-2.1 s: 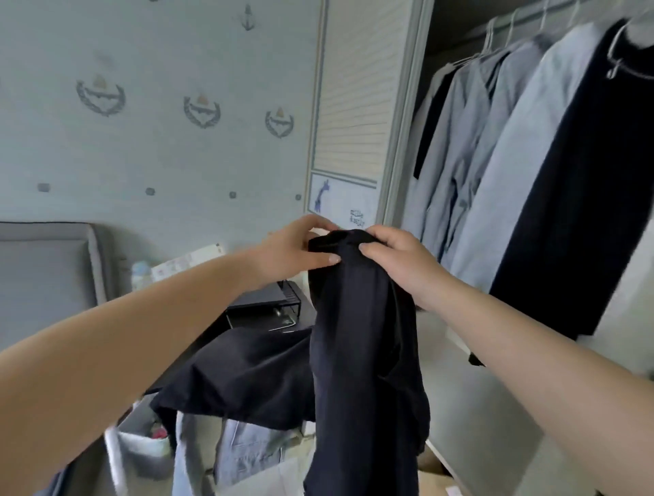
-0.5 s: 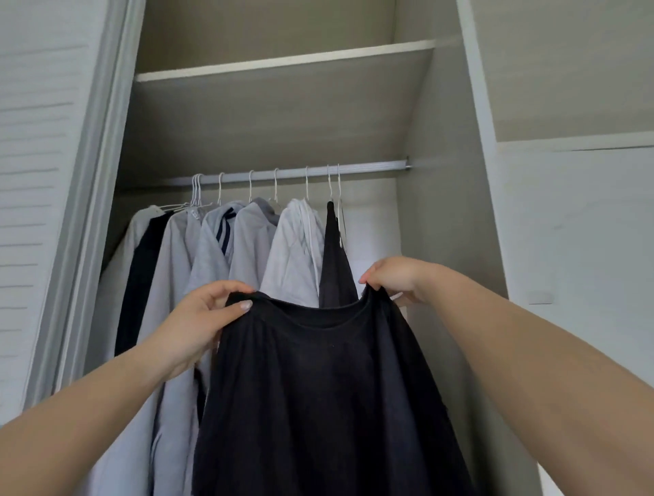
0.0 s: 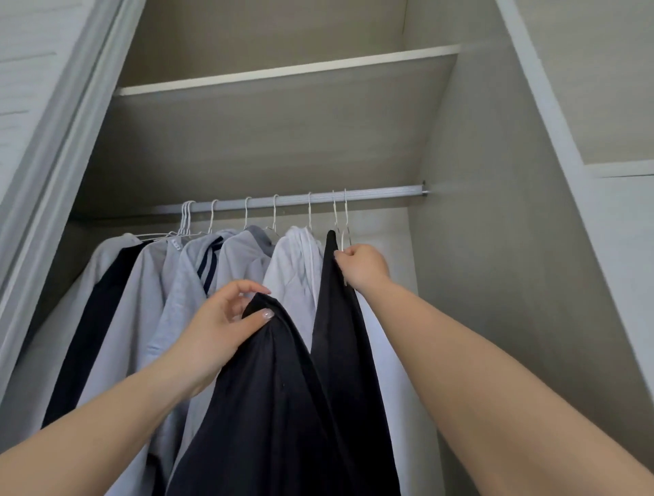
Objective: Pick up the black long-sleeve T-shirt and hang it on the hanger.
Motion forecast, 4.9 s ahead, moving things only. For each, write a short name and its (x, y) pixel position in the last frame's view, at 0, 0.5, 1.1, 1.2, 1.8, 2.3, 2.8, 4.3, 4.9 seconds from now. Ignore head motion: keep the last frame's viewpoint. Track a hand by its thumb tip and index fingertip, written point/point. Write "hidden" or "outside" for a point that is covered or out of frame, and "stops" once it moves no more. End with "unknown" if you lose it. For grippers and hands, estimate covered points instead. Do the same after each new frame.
black T-shirt: (271, 414) (240, 385) outside outside hidden hidden hidden hidden hidden
white wire hanger: (346, 240) (348, 226) (345, 217) (355, 220) hidden outside outside outside (310, 471)
left hand: (269, 311)/(273, 295) (257, 319)/(265, 316) (233, 382)/(239, 375) (224, 404)/(228, 391) outside outside outside outside outside
right hand: (338, 252)/(348, 268) (364, 219)/(353, 235) (389, 214)/(361, 233) (442, 212)/(400, 236) unknown

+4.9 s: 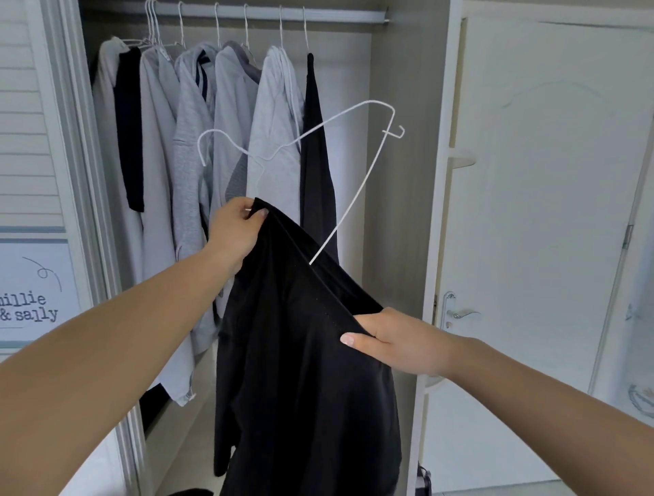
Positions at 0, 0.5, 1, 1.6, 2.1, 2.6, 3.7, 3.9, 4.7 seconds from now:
black T-shirt: (307, 368) (321, 387) (314, 386) (369, 381) (394, 333) (407, 270) (346, 146) (345, 141) (336, 158)
white wire hanger: (301, 179) (321, 245) (323, 266) (383, 236) (383, 178) (378, 121) (339, 40) (337, 39) (338, 52)
left hand: (263, 208)/(266, 207) (244, 246)/(255, 248) (271, 269)/(280, 260) (277, 242)/(289, 231) (319, 199)/(324, 191) (366, 169)/(364, 157) (344, 70)/(344, 64) (348, 70)/(340, 58) (338, 102)/(333, 80)
right hand: (341, 334)/(375, 341) (396, 319)/(431, 322) (398, 283)/(416, 288) (422, 259)/(438, 283) (416, 194)/(398, 195) (378, 124)/(375, 122) (338, 40)/(337, 42) (337, 40)/(336, 43) (342, 57)/(340, 59)

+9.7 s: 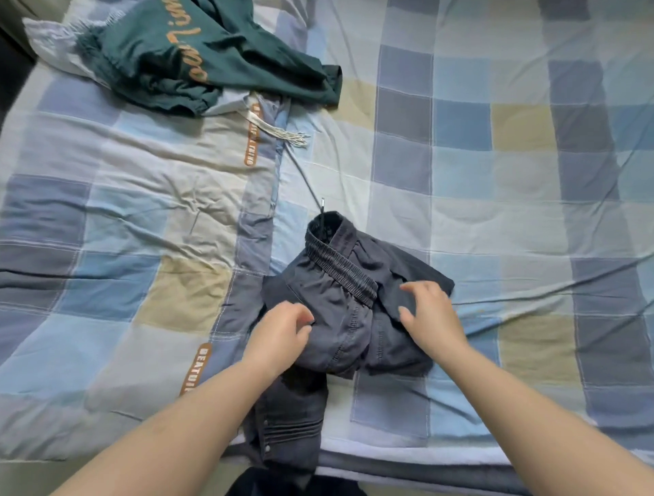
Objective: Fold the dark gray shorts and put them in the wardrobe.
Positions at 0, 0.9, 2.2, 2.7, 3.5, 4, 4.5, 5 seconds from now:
dark gray shorts: (342, 317) (343, 318) (435, 166) (454, 194) (466, 263) (594, 126) outside (407, 287)
left hand: (308, 323)/(311, 315) (289, 297)/(296, 292) unknown
right hand: (403, 307)/(402, 285) (411, 246)/(405, 238) unknown

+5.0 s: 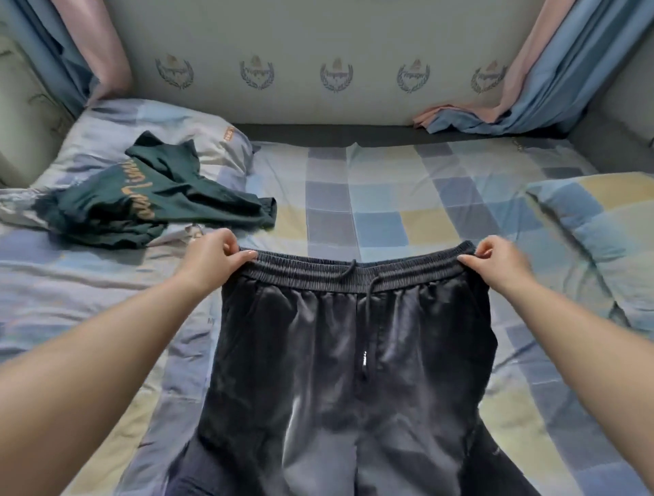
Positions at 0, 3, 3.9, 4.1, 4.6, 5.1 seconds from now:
dark gray shorts: (353, 384) (293, 388) (277, 459) (272, 462) (272, 459) (270, 453)
left hand: (255, 254)/(235, 259) (298, 311)/(313, 296) (276, 441)/(298, 409) outside/(244, 475) outside outside
right hand: (457, 257)/(476, 260) (221, 453)/(222, 430) outside outside outside outside

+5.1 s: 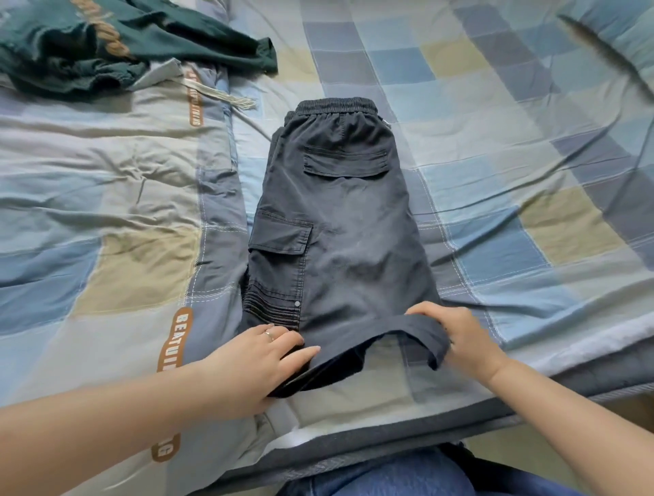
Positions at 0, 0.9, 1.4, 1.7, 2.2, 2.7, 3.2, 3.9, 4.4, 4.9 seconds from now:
dark gray shorts: (342, 251) (344, 167) (344, 180) (337, 155) (344, 176) (342, 172) (359, 197) (370, 224) hidden hidden
left hand: (275, 402)/(316, 346) (271, 79)/(261, 90) (292, 131)/(292, 137) (269, 98)/(272, 101) (330, 166)/(327, 139) (281, 160)/(266, 163) (306, 234)/(303, 225) (315, 200)/(310, 197) unknown
right hand: (419, 333)/(403, 327) (400, 102)/(411, 107) (381, 142)/(396, 110) (384, 83)/(385, 75) (337, 167)/(339, 142) (430, 181)/(424, 197) (424, 222)/(428, 215) (427, 211)/(429, 199) unknown

